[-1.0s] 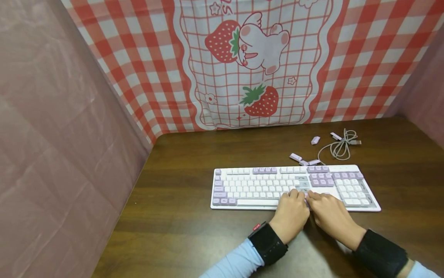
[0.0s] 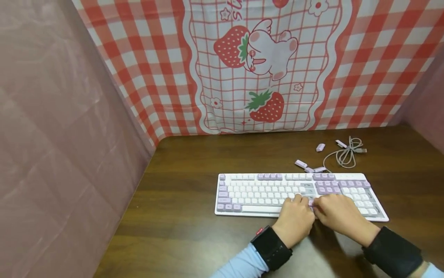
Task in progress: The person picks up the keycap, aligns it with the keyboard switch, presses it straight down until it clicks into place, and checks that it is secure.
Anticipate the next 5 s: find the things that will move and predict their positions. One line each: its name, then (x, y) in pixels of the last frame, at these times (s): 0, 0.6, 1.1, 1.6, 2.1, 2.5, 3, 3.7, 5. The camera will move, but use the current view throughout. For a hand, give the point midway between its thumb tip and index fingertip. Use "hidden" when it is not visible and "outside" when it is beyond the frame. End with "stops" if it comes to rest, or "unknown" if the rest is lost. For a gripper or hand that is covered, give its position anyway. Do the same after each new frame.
purple enter keycap: (341, 144) (336, 143) (328, 148) (320, 153) (312, 157) (311, 162) (311, 163) (310, 174) (311, 192)
purple rectangular keycap: (321, 148) (321, 148) (321, 148) (319, 147) (304, 150) stops
left hand: (311, 214) (306, 212) (305, 214) (305, 214) (305, 213) (305, 213) (306, 214) (303, 199) (308, 198)
right hand: (320, 206) (336, 145) unknown

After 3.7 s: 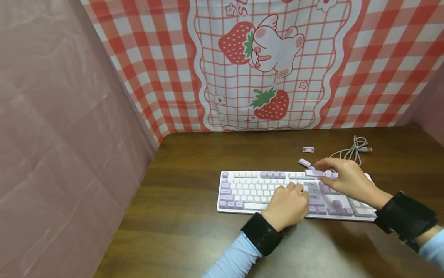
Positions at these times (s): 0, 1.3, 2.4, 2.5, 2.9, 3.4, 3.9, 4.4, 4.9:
purple enter keycap: (314, 173) (316, 191) stops
left hand: (307, 199) (312, 197) (315, 201) (315, 202) (317, 206) (319, 208) (319, 208) (321, 204) (321, 208)
right hand: (321, 172) (321, 193) stops

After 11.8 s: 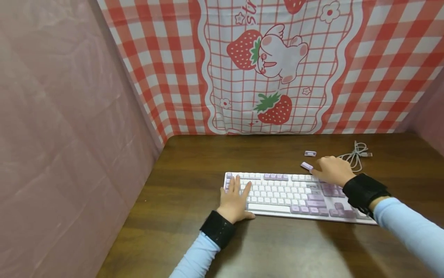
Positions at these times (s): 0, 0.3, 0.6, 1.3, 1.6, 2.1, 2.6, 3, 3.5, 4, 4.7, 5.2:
short purple keycap: (314, 172) (314, 171) (314, 171) (315, 171) (319, 170) (322, 175) (320, 186) stops
left hand: (256, 198) (245, 198) (245, 198) (245, 197) (245, 197) (245, 198) (250, 198) (301, 192) (317, 189) (316, 187) (318, 194) (320, 197)
right hand: (317, 172) (314, 173) (313, 172) (316, 170) (320, 169) (324, 175) (322, 186) (321, 188) (326, 191) (325, 188) (325, 192) (326, 194)

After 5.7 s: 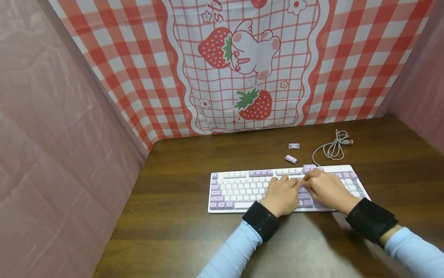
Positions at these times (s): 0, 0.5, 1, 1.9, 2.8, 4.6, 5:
left hand: (302, 188) (302, 189) (303, 190) (305, 192) (304, 192) (230, 195) (230, 195)
right hand: (307, 184) (308, 184) (308, 185) (309, 187) (308, 187) (308, 166) (307, 163)

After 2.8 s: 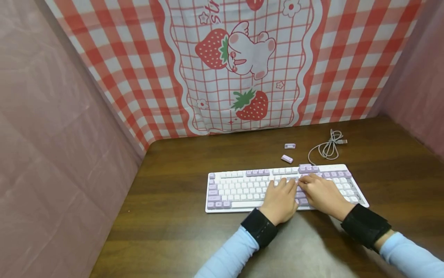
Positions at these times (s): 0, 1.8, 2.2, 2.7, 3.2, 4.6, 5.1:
purple numpad keycap: (305, 166) (302, 164) (300, 163) (298, 165) (299, 163) (317, 190) (331, 186)
left hand: (300, 191) (227, 194) (227, 194) (227, 194) (228, 194) (316, 198) (331, 194)
right hand: (304, 186) (304, 165) (303, 163) (303, 165) (303, 164) (320, 185) (335, 182)

